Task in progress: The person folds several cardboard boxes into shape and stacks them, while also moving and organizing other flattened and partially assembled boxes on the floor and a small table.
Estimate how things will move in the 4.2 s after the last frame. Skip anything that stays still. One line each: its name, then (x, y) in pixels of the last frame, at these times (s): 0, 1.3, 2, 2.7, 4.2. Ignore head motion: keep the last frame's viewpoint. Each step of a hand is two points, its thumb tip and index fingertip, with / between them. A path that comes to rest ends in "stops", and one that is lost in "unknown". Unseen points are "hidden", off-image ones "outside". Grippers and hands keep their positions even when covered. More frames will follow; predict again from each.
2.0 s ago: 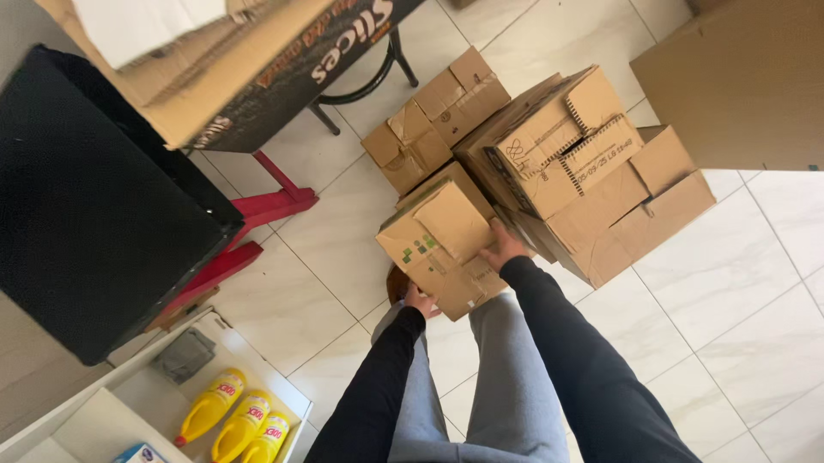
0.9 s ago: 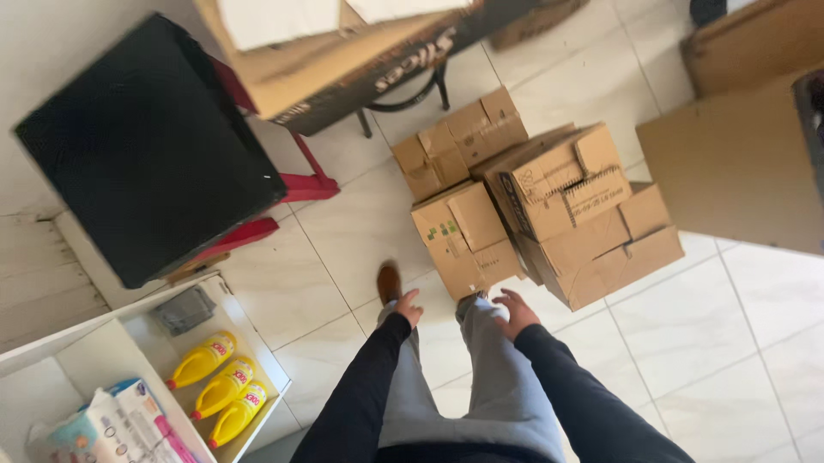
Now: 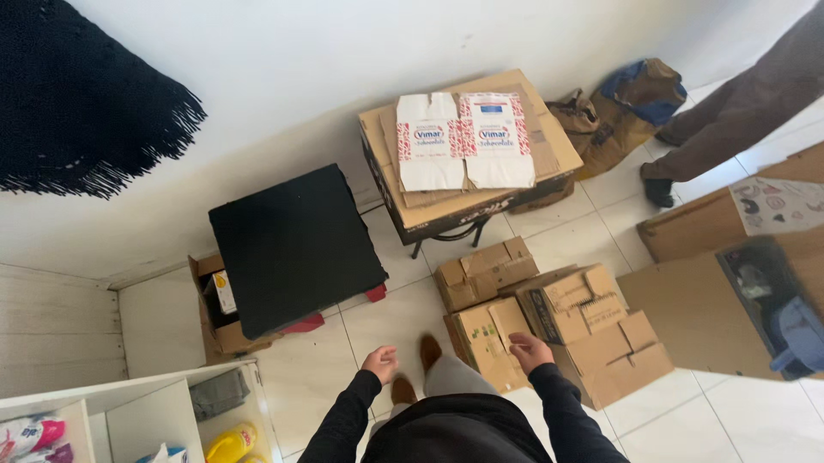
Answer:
white and red Vimar box: (463, 141) (468, 129) (339, 147) (278, 225) (282, 214)
left hand: (400, 359)/(400, 345) (417, 140)/(404, 143) (294, 206)/(278, 201) (251, 273)/(231, 272) (225, 238)/(234, 264)
right hand: (510, 345)/(507, 337) (509, 130)/(534, 126) (395, 149)/(411, 118) (322, 185)/(344, 171) (312, 184)/(335, 156)

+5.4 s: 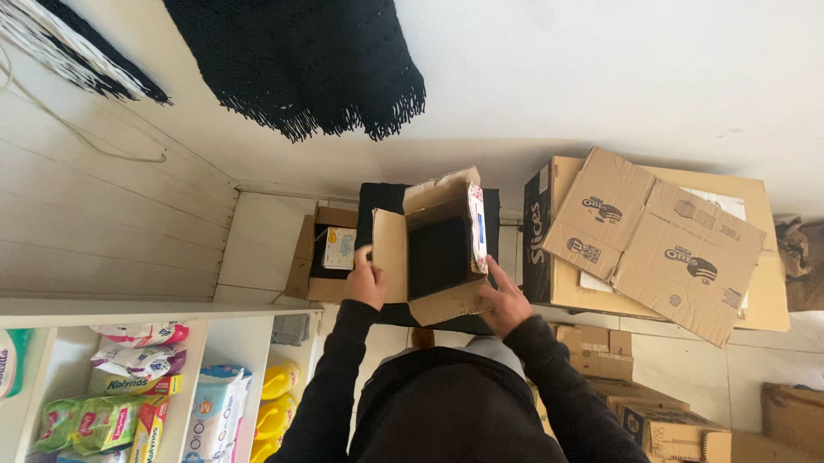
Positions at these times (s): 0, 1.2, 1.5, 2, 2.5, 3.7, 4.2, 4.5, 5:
white and red Vimar box: (434, 250) (435, 256) (440, 254) (443, 256) (443, 257) (447, 262) (442, 253) (452, 228) (439, 246)
left hand: (378, 270)/(371, 251) (433, 261)/(428, 223) (424, 239)/(404, 190) (426, 220)/(416, 211) (428, 250)/(409, 234) (412, 234)/(403, 236) (397, 230)/(395, 218) (398, 244)/(407, 234) (407, 254)/(401, 240)
right hand: (480, 305)/(479, 300) (436, 256)/(468, 227) (447, 250)/(466, 226) (479, 236)/(480, 224) (475, 234)/(484, 228) (451, 260)/(481, 238) (461, 245)/(480, 223) (526, 232)/(499, 231) (454, 296)/(475, 236)

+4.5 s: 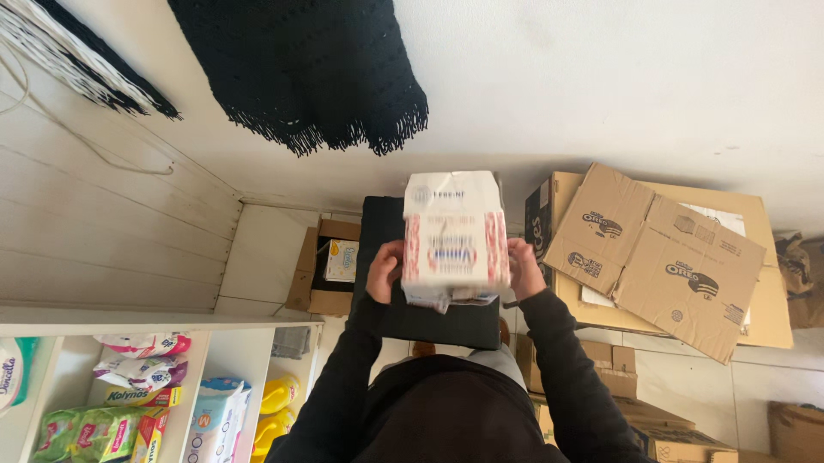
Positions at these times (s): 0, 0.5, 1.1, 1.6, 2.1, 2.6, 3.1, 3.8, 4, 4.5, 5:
white and red Vimar box: (453, 240) (440, 258) (437, 276) (443, 271) (447, 271) (448, 273) (449, 275) (448, 275) (451, 284) (452, 290) (463, 309)
left hand: (400, 255)/(408, 246) (409, 265)/(403, 251) (407, 283)/(393, 251) (415, 261)/(422, 236) (423, 258)/(438, 234) (433, 247)/(435, 237) (424, 242)/(426, 240) (439, 291)/(435, 259) (438, 300)/(408, 259) (440, 306)/(415, 268) (444, 323)/(426, 276)
right hand: (527, 244)/(500, 244) (456, 308)/(477, 248) (468, 320)/(471, 320) (457, 297)/(471, 294) (444, 276)/(473, 239) (467, 265)/(481, 242) (489, 260)/(492, 246) (462, 264)/(483, 247) (473, 267)/(485, 271) (475, 268)/(486, 272) (487, 304)/(501, 297)

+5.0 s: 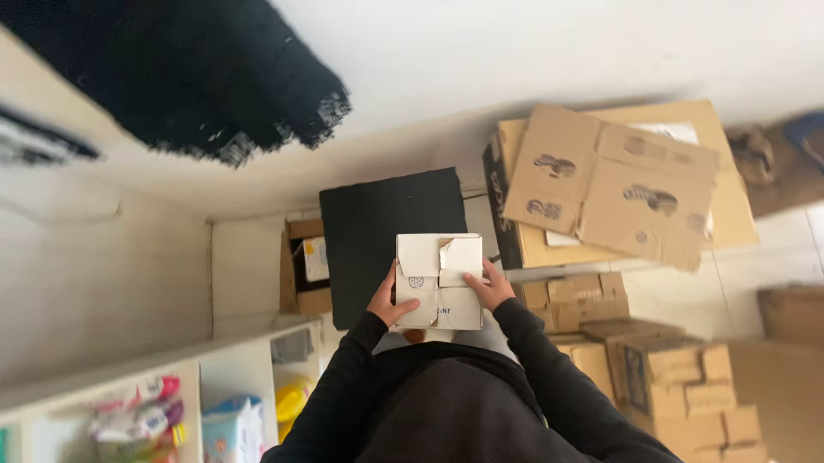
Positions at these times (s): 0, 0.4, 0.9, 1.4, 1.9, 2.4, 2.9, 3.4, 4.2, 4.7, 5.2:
white and red Vimar box: (439, 280) (457, 319) (526, 421) outside (589, 404) (595, 394) (607, 375) stops
left hand: (423, 299)/(397, 256) (436, 333)/(432, 273) (508, 431)/(530, 373) outside/(586, 436) (582, 402)/(595, 367) (571, 384)/(582, 358) (555, 423)/(560, 396) (546, 377)/(551, 350) (519, 235)/(512, 222) (536, 174)/(514, 167) (547, 159)/(514, 154)
right hand: (463, 269)/(478, 258) (482, 330)/(502, 328) (546, 445)/(557, 446) outside (595, 423)/(594, 431) (585, 426)/(596, 437) outside (615, 431)/(619, 416) (604, 283)/(603, 275) (671, 233)/(676, 224) (678, 214)/(706, 212)

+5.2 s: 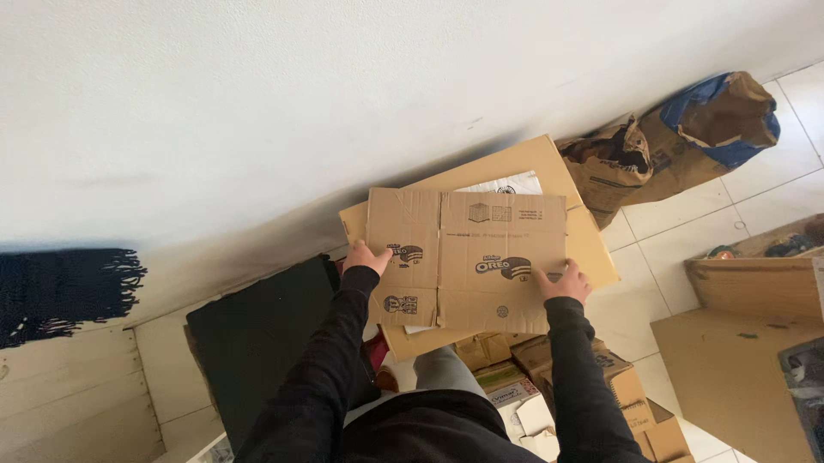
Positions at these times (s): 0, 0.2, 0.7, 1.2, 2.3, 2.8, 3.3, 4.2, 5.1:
brown Oreo cardboard box: (465, 260) (468, 265) (437, 274) (237, 389) (212, 437) (225, 423) (231, 416) (230, 425) (237, 420)
left hand: (389, 249)/(362, 243) (388, 254)/(361, 247) (320, 301)/(283, 275) outside/(146, 446) outside/(188, 443) outside/(184, 450) outside/(226, 433) (145, 374)/(184, 360) (189, 388)/(174, 352)
right hand: (538, 270)/(569, 259) (547, 267)/(575, 266) (535, 285)/(570, 249) (326, 359)/(339, 302) outside (274, 459)/(276, 436) (261, 408)/(268, 390) (222, 379)/(228, 344) (236, 357)/(244, 328)

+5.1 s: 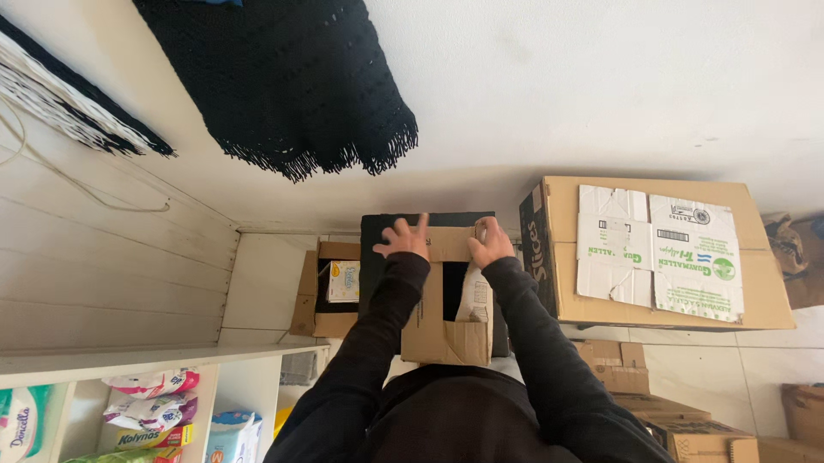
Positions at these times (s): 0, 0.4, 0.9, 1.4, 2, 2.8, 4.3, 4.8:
brown Oreo cardboard box: (447, 295) (450, 296) (451, 299) (454, 250) (441, 284) (446, 292) (451, 295) (449, 298)
left hand: (416, 252)/(421, 216) (437, 277)/(454, 272) (420, 283)/(417, 282) (392, 270)/(404, 266) (392, 298)/(397, 286) (421, 326)/(408, 287) (455, 231)/(440, 256) (443, 247)/(433, 258)
right hand: (471, 241)/(477, 224) (460, 252)/(470, 224) (475, 287)/(484, 281) (522, 279)/(502, 259) (463, 351)/(480, 288) (458, 337)/(456, 329) (455, 261)/(464, 240) (466, 261)/(472, 243)

